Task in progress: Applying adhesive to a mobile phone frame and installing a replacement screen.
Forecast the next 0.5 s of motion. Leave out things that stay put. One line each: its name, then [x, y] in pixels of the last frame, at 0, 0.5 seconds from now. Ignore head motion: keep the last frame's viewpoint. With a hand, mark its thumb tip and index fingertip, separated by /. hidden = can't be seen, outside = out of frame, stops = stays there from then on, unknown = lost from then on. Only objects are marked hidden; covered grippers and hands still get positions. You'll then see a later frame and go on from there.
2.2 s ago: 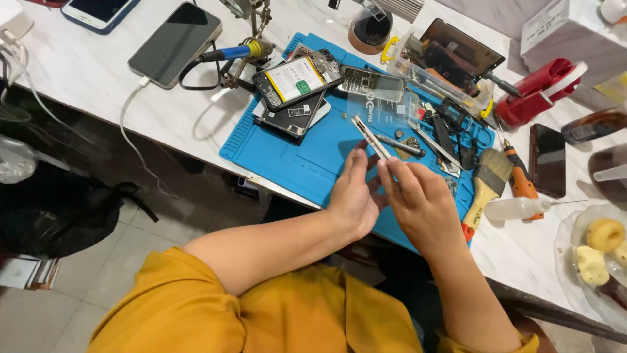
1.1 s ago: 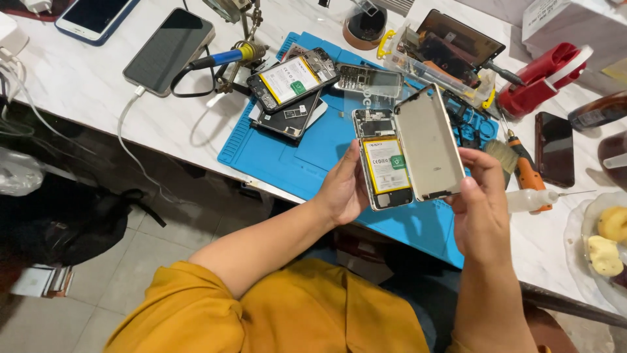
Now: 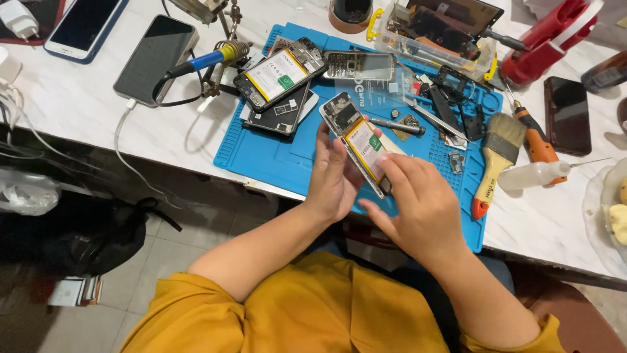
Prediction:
white smartphone with exposed battery: [358, 145] [386, 137]
rose-gold phone back cover: [389, 149] [389, 181]
right hand: [361, 196]/[382, 160] [402, 153]/[403, 135]

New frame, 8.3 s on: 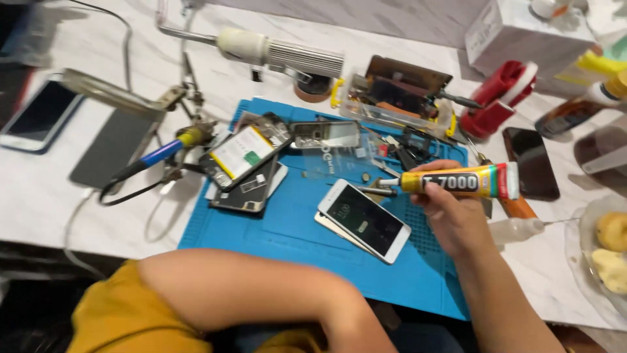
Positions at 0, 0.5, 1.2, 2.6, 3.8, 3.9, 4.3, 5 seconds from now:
yellow T-7000 adhesive tube: [456, 182] [454, 198] [459, 246] [471, 246] [470, 253] [469, 258] [464, 254] [464, 263]
small white adhesive cap: [388, 182] [386, 200] hidden [393, 228] [382, 229] [381, 230] [375, 232] [366, 235]
left hand: outside [394, 207]/[390, 188] [390, 223]/[380, 244] [397, 237]/[400, 231] [396, 235]/[387, 246] [395, 236]/[376, 252] [391, 228]/[368, 244] [384, 229]/[359, 244]
right hand: [426, 183]/[427, 167] [431, 201]/[438, 187] [420, 246]/[436, 223] [440, 245]/[455, 224] [435, 253]/[444, 231] [435, 261]/[444, 235] [428, 263]/[433, 236] [430, 271]/[433, 242]

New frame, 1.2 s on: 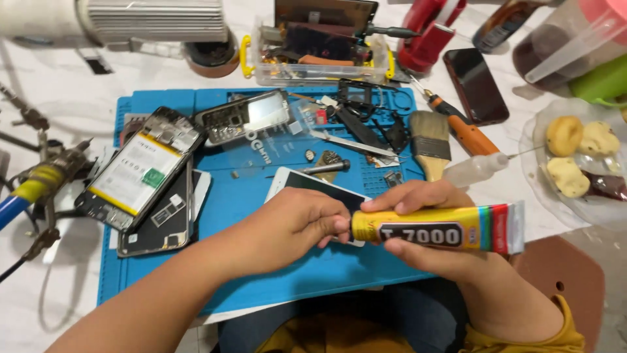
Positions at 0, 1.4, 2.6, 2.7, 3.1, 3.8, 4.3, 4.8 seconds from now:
yellow T-7000 adhesive tube: [434, 230] [448, 228] [448, 237] [449, 244] [444, 245] [444, 248] [535, 207] [487, 218]
small white adhesive cap: hidden [353, 228] [340, 236] [338, 237] [332, 240] [323, 246] [319, 203] [317, 171]
left hand: [348, 219]/[343, 244] [360, 240]/[362, 225] [358, 237]/[351, 249] [357, 240]/[340, 261] [351, 231]/[328, 259] [341, 235]/[317, 263] [315, 184]/[314, 202] [322, 181]/[321, 156]
right hand: [389, 245]/[402, 214] [413, 243]/[425, 208] [410, 254]/[414, 225] [412, 263]/[415, 231] [403, 264]/[402, 231] [407, 264]/[402, 231] [541, 228]/[539, 185] [445, 220]/[464, 190]

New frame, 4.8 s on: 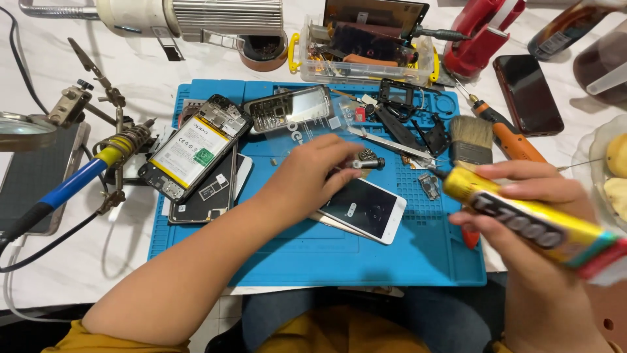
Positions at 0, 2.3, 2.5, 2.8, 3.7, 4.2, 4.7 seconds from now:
yellow T-7000 adhesive tube: [529, 224] [346, 150] [352, 170] [357, 169] [370, 176] [374, 175] [368, 178]
small white adhesive cap: [355, 164] [386, 185] [386, 185] hidden hidden hidden hidden
crumpled white tissue: hidden hidden [498, 194] [412, 189] [412, 156] [417, 147] [419, 143]
left hand: [358, 174]/[360, 150] [359, 170]/[362, 136] [365, 188]/[371, 151] [365, 187]/[364, 154] [364, 196]/[372, 160] [372, 193]/[370, 159] [378, 193]/[375, 187]

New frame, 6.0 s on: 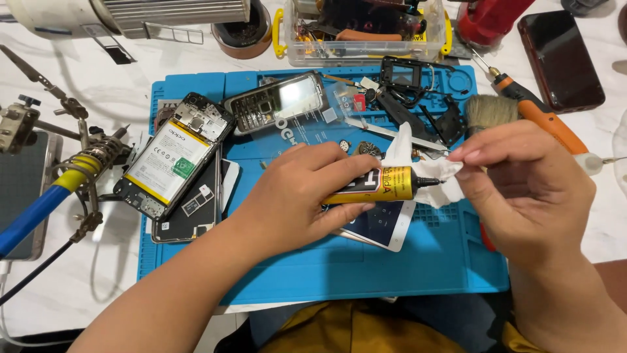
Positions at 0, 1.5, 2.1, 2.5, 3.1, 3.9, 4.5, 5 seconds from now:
yellow T-7000 adhesive tube: [361, 186] [365, 181] [364, 180] [365, 181] [339, 147] [318, 132] [326, 130] [328, 132]
crumpled white tissue: [426, 175] [409, 171] [408, 179] [409, 174] [440, 131] [388, 98] stops
silver metal tweezers: [390, 133] [390, 133] [390, 133] [390, 133] [390, 133] [390, 133] [414, 143] [410, 125]
left hand: [368, 205]/[373, 168] [363, 190]/[369, 157] [374, 174]/[369, 156] [371, 172]/[371, 159] [340, 163]/[340, 115] [325, 153]/[313, 87] [331, 155]/[325, 91] [334, 155]/[327, 93]
right hand: [461, 166]/[475, 159] [436, 169]/[434, 168] [435, 172]/[431, 169] [434, 174]/[431, 171] [506, 117]/[493, 120] [426, 159]/[433, 141] [452, 148]/[464, 151] [447, 135]/[495, 78]

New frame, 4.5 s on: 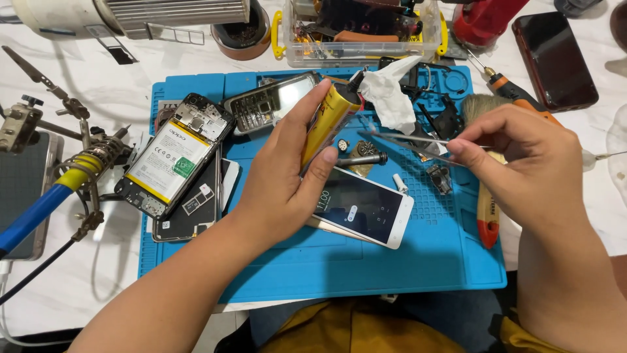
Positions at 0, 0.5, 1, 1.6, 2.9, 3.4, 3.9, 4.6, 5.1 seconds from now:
yellow T-7000 adhesive tube: [325, 126] [327, 127] [328, 130] [325, 130] [353, 169] [351, 169] [353, 168] stops
silver metal tweezers: [411, 139] [407, 122] [400, 125] [398, 141] [437, 128] [428, 132] [427, 133] [426, 137] [447, 146]
left hand: [331, 150]/[324, 87] [333, 150]/[326, 89] [332, 153]/[326, 92] [329, 153]/[325, 92] [357, 187]/[371, 134] stops
right hand: [449, 144]/[461, 147] [444, 131]/[490, 75] [433, 126]/[452, 101] [445, 143]/[465, 138] [449, 131]/[449, 111] [447, 132]/[440, 116] [449, 135]/[436, 119] [450, 148]/[434, 132] [458, 153]/[440, 131]

